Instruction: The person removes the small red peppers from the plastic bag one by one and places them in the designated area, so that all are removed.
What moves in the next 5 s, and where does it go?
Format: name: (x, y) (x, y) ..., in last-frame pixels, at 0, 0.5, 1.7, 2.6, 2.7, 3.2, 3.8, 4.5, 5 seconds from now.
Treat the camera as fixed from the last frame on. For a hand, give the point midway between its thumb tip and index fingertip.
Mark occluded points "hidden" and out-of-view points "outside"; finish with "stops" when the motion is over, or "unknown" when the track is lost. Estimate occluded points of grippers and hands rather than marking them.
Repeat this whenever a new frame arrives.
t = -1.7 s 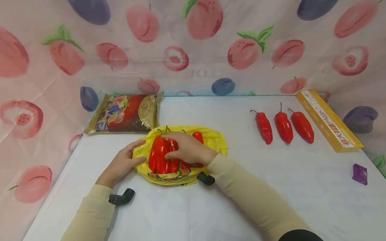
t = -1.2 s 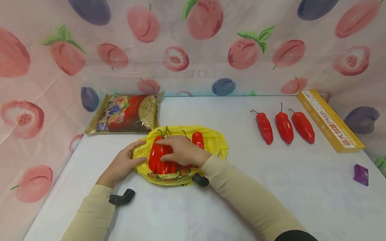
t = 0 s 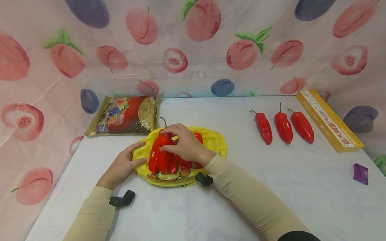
red pepper with stem: (164, 149) (180, 136) (236, 126) (244, 131) stops
right hand: (162, 141) (179, 129) (237, 117) (244, 121) (244, 121) (243, 121) (244, 120) (238, 119) (214, 133)

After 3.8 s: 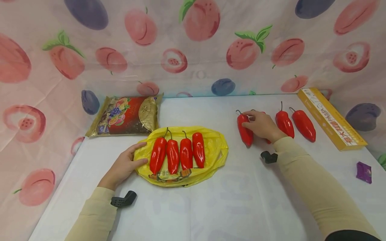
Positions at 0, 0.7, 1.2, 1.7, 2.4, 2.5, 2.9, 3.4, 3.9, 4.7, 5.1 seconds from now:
red pepper without stem: (198, 149) (198, 149) (198, 149) (198, 149) (198, 149) (197, 150) (197, 149) (197, 148) (197, 149) (197, 146) (202, 137)
right hand: (244, 119) (238, 118) (215, 133) (202, 144) (196, 148) (196, 148) (195, 148) (194, 148) (194, 148) (195, 144) (201, 136)

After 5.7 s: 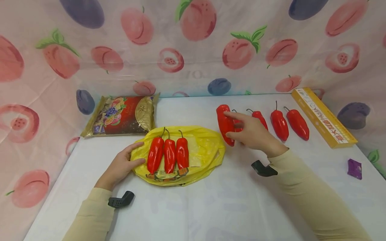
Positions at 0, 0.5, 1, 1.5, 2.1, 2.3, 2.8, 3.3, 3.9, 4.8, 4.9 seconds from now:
red pepper without stem: (226, 125) (263, 126) (290, 131) (299, 137) (300, 142) stops
right hand: (227, 124) (264, 124) (290, 128) (299, 133) (300, 139) (300, 140) (300, 141) (304, 138) (282, 129) (222, 137) (217, 138)

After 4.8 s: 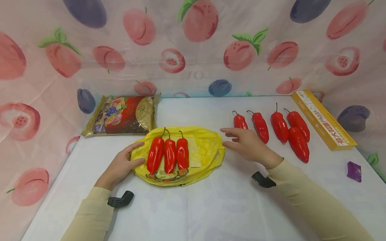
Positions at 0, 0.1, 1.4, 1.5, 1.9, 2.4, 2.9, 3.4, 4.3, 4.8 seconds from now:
red pepper with stem: (182, 154) (182, 154) (182, 154) (182, 153) (185, 151) (186, 150) (191, 142) (204, 135) (250, 133) (271, 141)
right hand: (222, 138) (217, 138) (178, 151) (177, 152) (178, 151) (180, 149) (186, 139) (200, 131) (247, 130) (267, 136)

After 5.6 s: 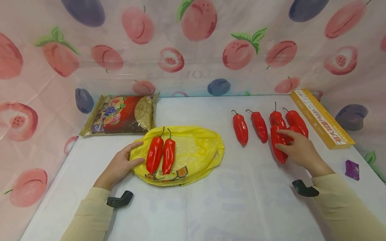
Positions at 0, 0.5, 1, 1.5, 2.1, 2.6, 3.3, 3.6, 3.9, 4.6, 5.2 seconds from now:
right hand: (276, 139) (275, 138) (275, 139) (275, 139) (280, 137) (259, 132) (202, 138) (184, 145) (173, 149) (164, 155) (168, 153)

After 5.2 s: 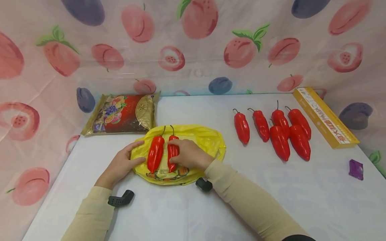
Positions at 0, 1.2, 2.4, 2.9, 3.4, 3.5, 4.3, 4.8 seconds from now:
red pepper with stem: (173, 153) (187, 146) (193, 134) (210, 127) (236, 131) (238, 131) (258, 141) (259, 145)
right hand: (169, 152) (184, 145) (192, 133) (208, 126) (234, 129) (237, 129) (257, 139) (257, 144)

